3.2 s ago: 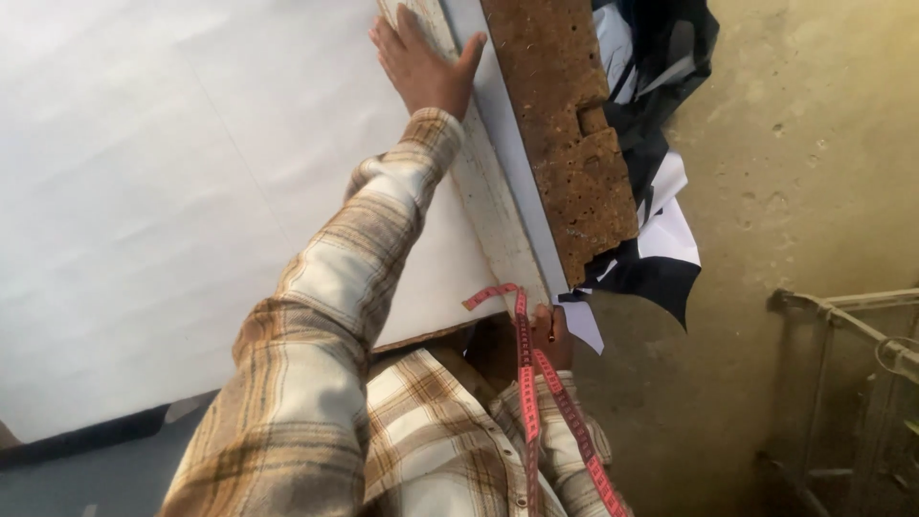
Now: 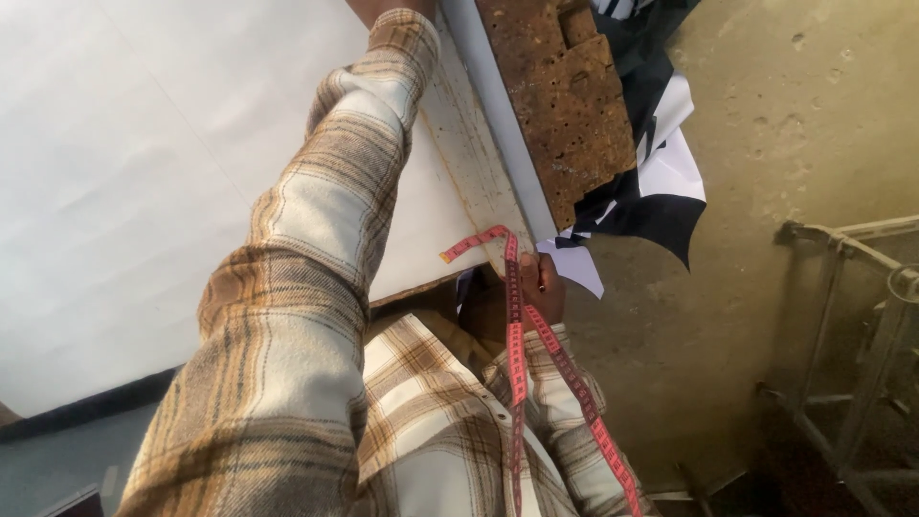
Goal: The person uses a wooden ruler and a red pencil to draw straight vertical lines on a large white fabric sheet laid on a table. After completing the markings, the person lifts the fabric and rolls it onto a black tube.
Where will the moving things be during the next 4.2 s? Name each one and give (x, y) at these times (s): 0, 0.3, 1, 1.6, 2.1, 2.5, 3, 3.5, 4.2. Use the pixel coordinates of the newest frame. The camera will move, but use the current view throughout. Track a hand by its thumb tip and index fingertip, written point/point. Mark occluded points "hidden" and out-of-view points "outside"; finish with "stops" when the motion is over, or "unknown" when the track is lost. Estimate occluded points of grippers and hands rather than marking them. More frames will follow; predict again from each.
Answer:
wooden ruler: (462, 136) (466, 131) (449, 92) (410, 0) outside outside (428, 54) (435, 92) (442, 135)
red pencil: (541, 276) (539, 277) (564, 284) outside outside (507, 61) (535, 184) hidden hidden
right hand: (527, 258)/(523, 269) (525, 263)/(527, 282) (585, 286)/(576, 286) outside unknown

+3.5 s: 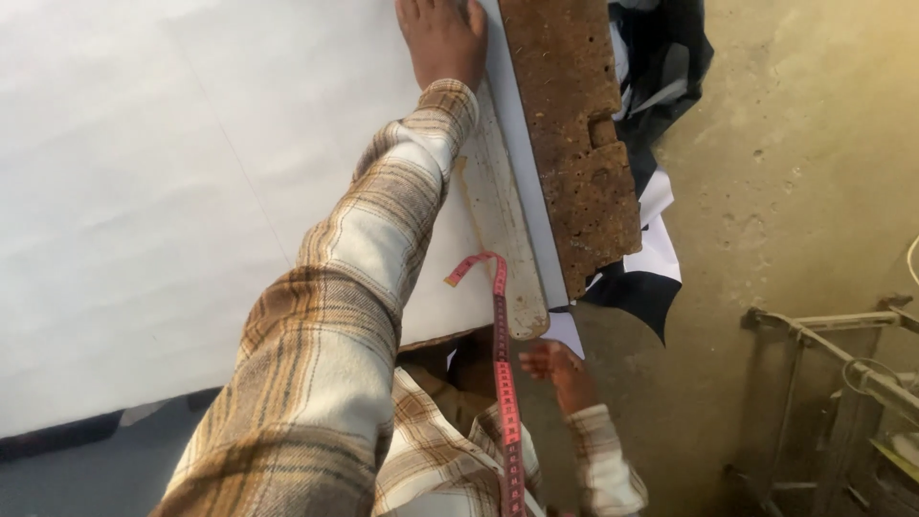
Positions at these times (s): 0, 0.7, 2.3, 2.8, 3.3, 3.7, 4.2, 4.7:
wooden ruler: (475, 169) (473, 204) (463, 185) (463, 184) (458, 174) (456, 149) (457, 150) (456, 139)
red pencil: hidden hidden (511, 359) (519, 352) (526, 346) (525, 345) (526, 345) (614, 274)
right hand: (555, 348)/(534, 346) (533, 388)/(523, 391) (517, 325)/(507, 334) (518, 325)/(514, 351) (517, 329)/(509, 333) (514, 327)/(507, 334) (514, 326)/(508, 327) (638, 288)/(620, 296)

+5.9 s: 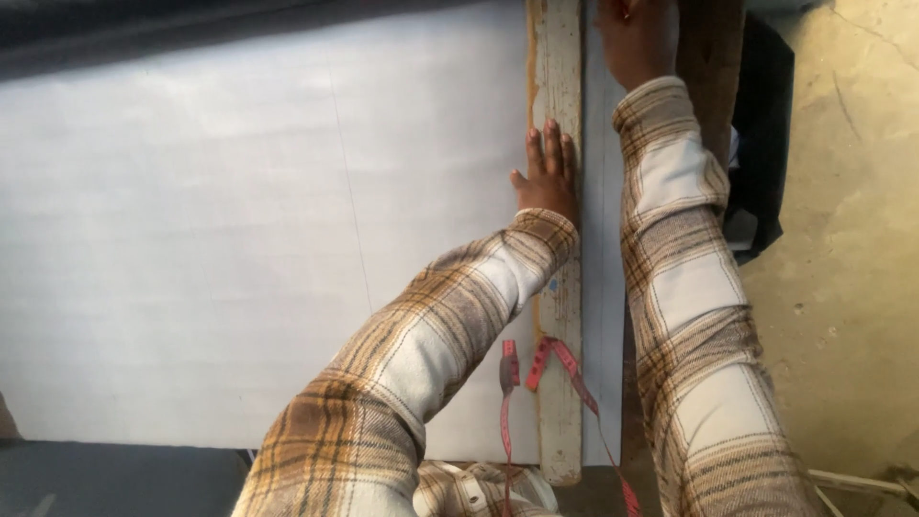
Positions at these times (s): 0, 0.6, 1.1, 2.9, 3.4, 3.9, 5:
wooden ruler: (559, 266) (540, 287) hidden (525, 334) (525, 339) (531, 332) (534, 324)
red pencil: (626, 9) (587, 410) hidden hidden hidden (554, 479) hidden
left hand: (557, 200)/(566, 139) (533, 174)/(547, 124) unknown
right hand: outside/(606, 17) (598, 444)/(590, 416) outside/(573, 512) (550, 474)/(535, 484) (552, 473)/(537, 480) (550, 469)/(545, 458) (605, 501)/(588, 509)

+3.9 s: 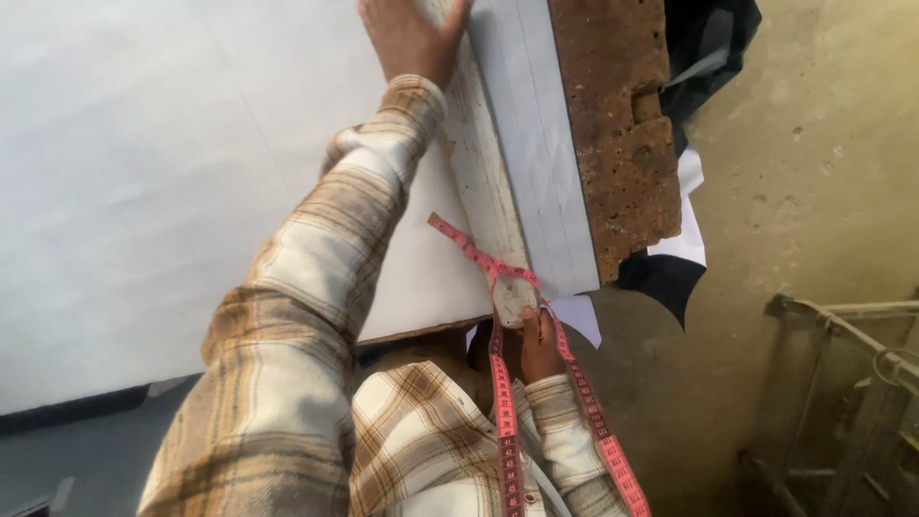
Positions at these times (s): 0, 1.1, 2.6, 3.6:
wooden ruler: (477, 165) (476, 152) (442, 8) (490, 158)
left hand: outside outside outside (480, 13)/outside
right hand: (530, 313)/(530, 313) (592, 328)/(579, 344) outside (552, 333)/(539, 336)

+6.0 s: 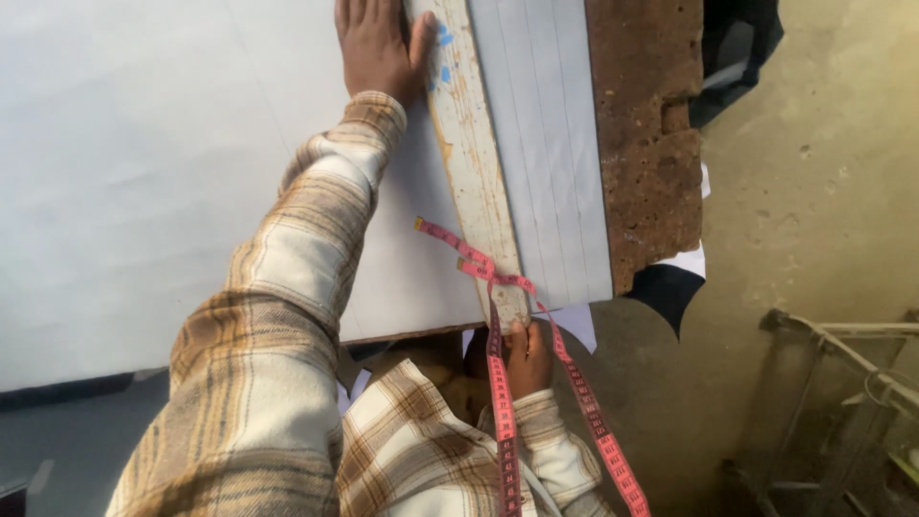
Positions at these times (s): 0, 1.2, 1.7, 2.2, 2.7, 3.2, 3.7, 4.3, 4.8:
wooden ruler: (471, 158) (450, 104) (464, 133) (451, 96) outside outside (449, 94) (469, 159) (499, 304)
red pencil: (527, 342) (527, 342) (543, 211) outside outside outside (509, 121) hidden hidden
left hand: (429, 12)/outside (443, 19)/outside (457, 26)/outside outside outside outside outside (469, 45)/outside (563, 209)/(534, 138)
right hand: (517, 326)/(513, 340) (516, 326)/(516, 342) (527, 338)/(534, 353) outside outside outside (515, 139)/(505, 135) (552, 357)/(542, 350) (558, 408)/(546, 408)

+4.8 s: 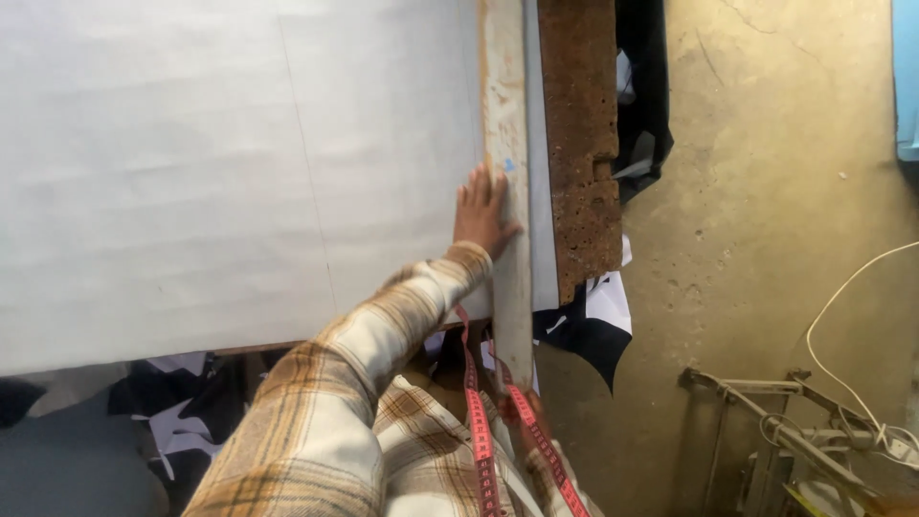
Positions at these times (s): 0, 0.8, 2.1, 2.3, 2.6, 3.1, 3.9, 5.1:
wooden ruler: (508, 194) (569, 141) (572, 172) stops
red pencil: hidden hidden (488, 388) (435, 370) (406, 386) (388, 401) (354, 376) (430, 413)
large white fabric sheet: (258, 172) (258, 172) (231, 184) (256, 190) (240, 201) (213, 197) (201, 197) (238, 280)
left hand: (523, 231)/(504, 175) (467, 261)/(470, 225) (176, 331)/(183, 336) (149, 324)/(163, 329) (150, 323)/(173, 329) (119, 311)/(138, 319) (11, 347)/(41, 356) (53, 452)/(64, 452)
right hand: (512, 412)/(500, 415) (584, 291)/(576, 293) (505, 342)/(501, 339) (454, 331)/(461, 322) (415, 345)/(417, 337) (398, 363)/(396, 357) (369, 327)/(365, 333) (447, 381)/(467, 375)

